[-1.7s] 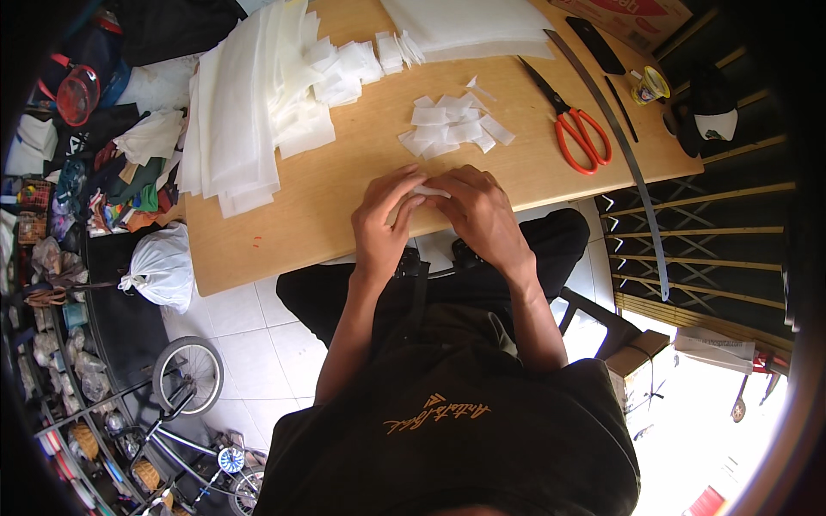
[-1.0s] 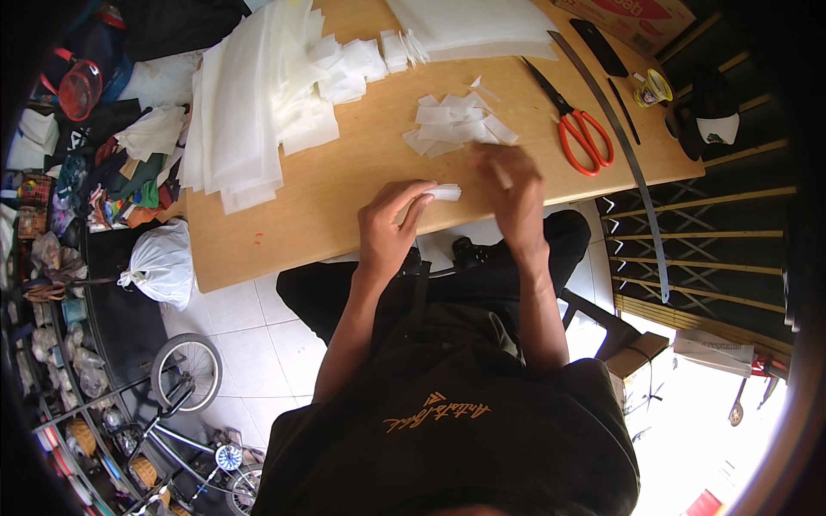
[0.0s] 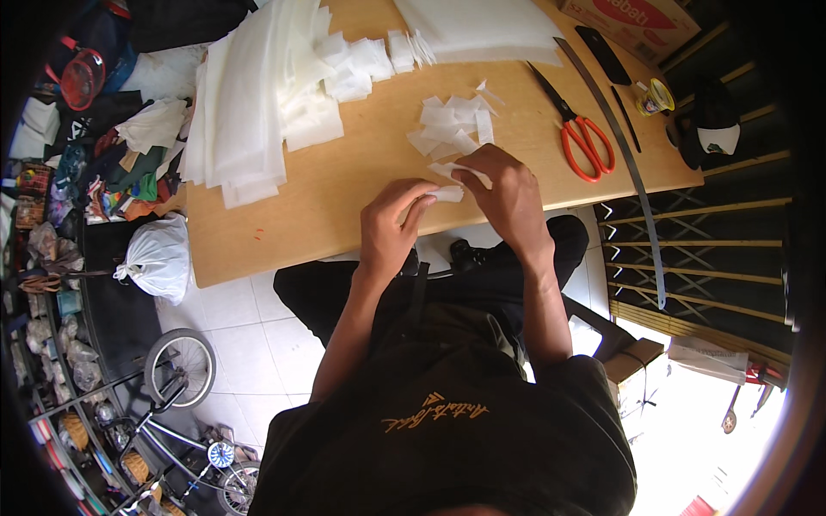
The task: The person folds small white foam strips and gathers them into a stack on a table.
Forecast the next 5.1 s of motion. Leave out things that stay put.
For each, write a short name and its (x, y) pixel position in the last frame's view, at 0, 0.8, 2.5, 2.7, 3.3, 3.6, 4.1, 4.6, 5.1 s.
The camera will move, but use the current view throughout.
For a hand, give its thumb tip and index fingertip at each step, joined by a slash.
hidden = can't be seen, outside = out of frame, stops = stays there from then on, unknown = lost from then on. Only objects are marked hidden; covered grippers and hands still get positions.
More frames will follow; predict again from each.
small white foam strip: (463, 143) (463, 143) (469, 148) (473, 149) (444, 189) (455, 198) hidden hidden hidden
small white foam strip: (484, 125) (484, 125) (484, 125) (484, 125) (484, 125) (484, 125) (484, 125) (499, 143) hidden
right hand: (463, 172)/(463, 164) (452, 173)/(447, 167) (478, 168)/(482, 147) (473, 158)/(484, 145) (467, 198)/(453, 182) (453, 204)/(450, 185) (472, 167)/(475, 154) (501, 148)/(501, 143) (455, 193)/(453, 186)

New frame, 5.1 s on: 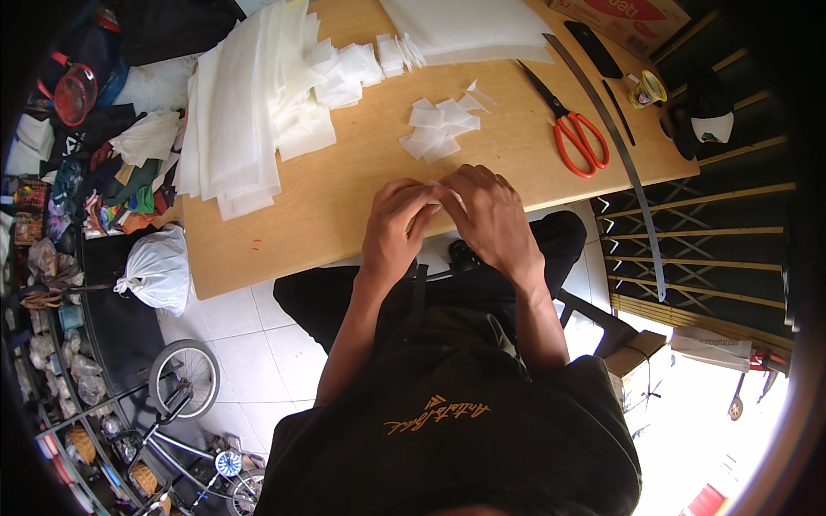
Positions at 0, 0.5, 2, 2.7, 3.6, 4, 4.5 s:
right hand: (450, 195)/(447, 189) (439, 208)/(443, 192) (441, 115)/(443, 107) (460, 136)/(459, 122) (446, 177)/(453, 170) (439, 141)/(455, 134) (453, 183)/(447, 174)

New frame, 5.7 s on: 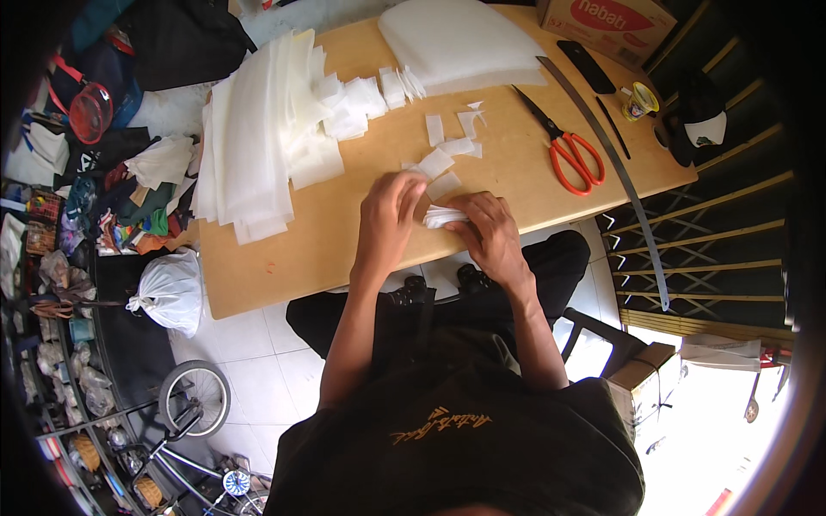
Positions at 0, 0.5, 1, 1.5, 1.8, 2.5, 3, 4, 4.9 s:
small white foam strip: (435, 163) (425, 160) (440, 202) hidden hidden hidden hidden hidden hidden
small white foam strip: (444, 186) (444, 186) (444, 186) (444, 186) (444, 186) (444, 186) (439, 187) (450, 204) hidden
left hand: (428, 190)/(419, 176) (433, 168)/(420, 159) (428, 206)/(437, 197) (408, 210)/(423, 198) (422, 198)/(434, 186) (439, 231)/(434, 205) (431, 185)/(423, 176) (441, 211)/(441, 197) (446, 222)/(450, 201)

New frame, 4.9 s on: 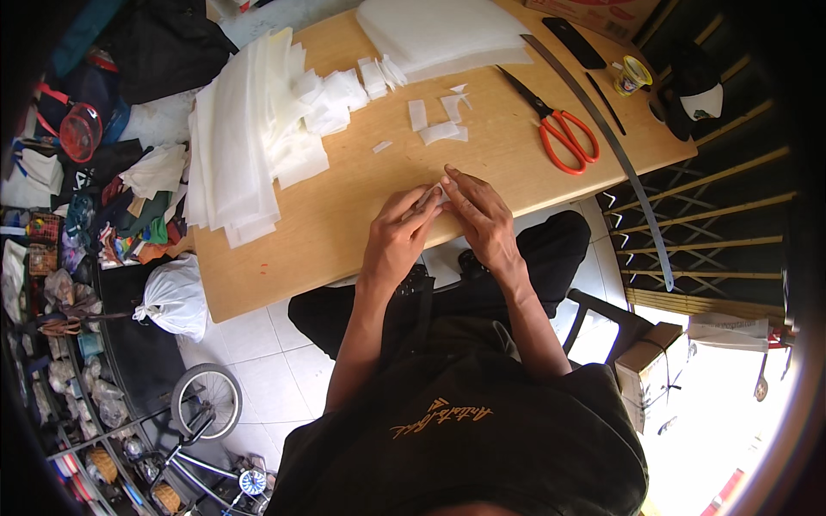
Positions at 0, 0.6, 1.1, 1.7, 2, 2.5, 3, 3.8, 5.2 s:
stack of small white foam strips: (439, 196) (434, 197) (434, 199) (437, 200) (434, 200) (432, 201) (434, 196) (431, 200) (455, 201)
small white foam strip: (439, 132) (441, 130) (432, 150) (418, 185) (417, 184) (382, 156) (431, 198) hidden hidden
small white foam strip: (418, 115) (418, 115) (418, 115) (418, 115) (418, 115) (418, 115) (418, 115) (418, 115) (456, 185)
left hand: (436, 211)/(439, 189) (430, 142)/(429, 126) (425, 158)/(420, 147) (417, 189)/(418, 185) (399, 176)/(398, 173) (380, 165)/(378, 160) (432, 206)/(426, 187) (430, 212)/(428, 184) (442, 188)/(447, 181)
right hand: (449, 211)/(441, 178) (445, 207)/(442, 184) (444, 212)/(440, 189) (445, 209)/(443, 183) (443, 208)/(444, 179) (442, 209)/(439, 186) (442, 207)/(440, 178) (444, 214)/(435, 177) (462, 208)/(465, 174)

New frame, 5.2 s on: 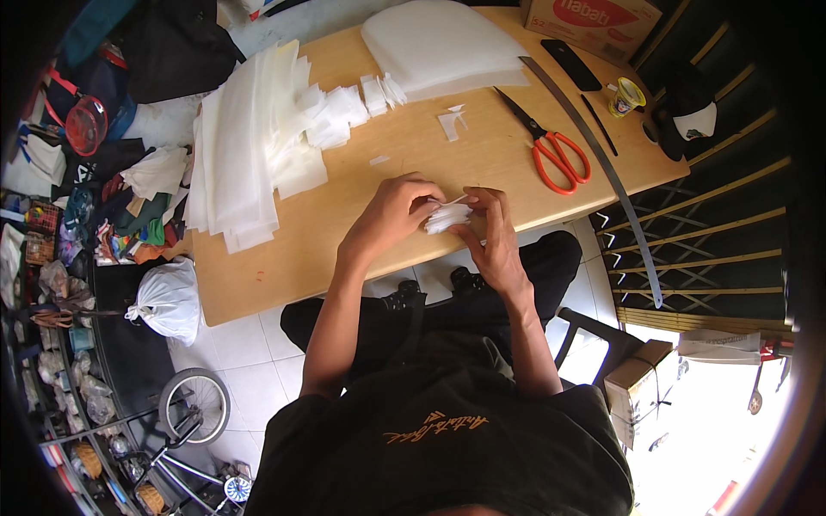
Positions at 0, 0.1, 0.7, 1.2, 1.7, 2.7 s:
stack of small white foam strips: (448, 218) (447, 219) (420, 208) (423, 208) (417, 204) (388, 135)
left hand: (435, 205)/(440, 198) (434, 209)/(438, 201) (420, 223)/(412, 193) (419, 223)/(410, 188) (418, 215)/(401, 181) (419, 165)/(410, 175)
right hand: (454, 225)/(458, 192) (455, 226)/(458, 193) (430, 226)/(432, 192) (429, 223)/(430, 187) (428, 217)/(427, 190) (396, 135)/(404, 142)

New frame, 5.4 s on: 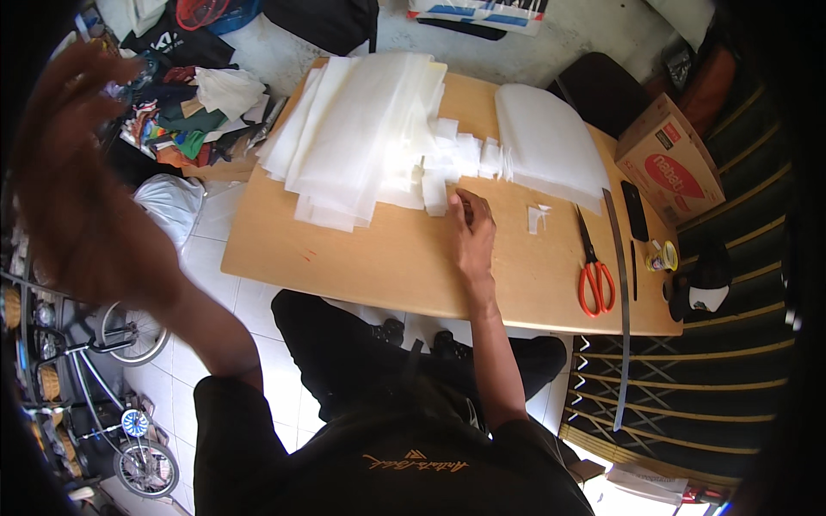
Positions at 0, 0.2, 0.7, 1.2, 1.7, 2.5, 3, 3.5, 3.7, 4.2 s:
bunch of long white foam sheets: (354, 139) (354, 139) (368, 139) (370, 135) (356, 114) (463, 285) (435, 282) (442, 283) stops
left hand: (34, 144)/(72, 54) (324, 81)/(315, 84) (412, 131)/(340, 114) (404, 126)/(342, 109) (380, 122)/(337, 87) (419, 317)/(435, 245) (388, 319)/(385, 239) (370, 314)/(340, 241) (375, 310)/(350, 256) (383, 309)/(349, 256)
right hand: (453, 196)/(458, 193) (465, 193)/(469, 192) (465, 195)/(470, 193) (450, 199)/(463, 190) (459, 198)/(472, 188) (543, 289)/(577, 277) (472, 329)/(500, 256) (456, 331)/(474, 262) (442, 324)/(459, 263) (422, 325)/(441, 269)

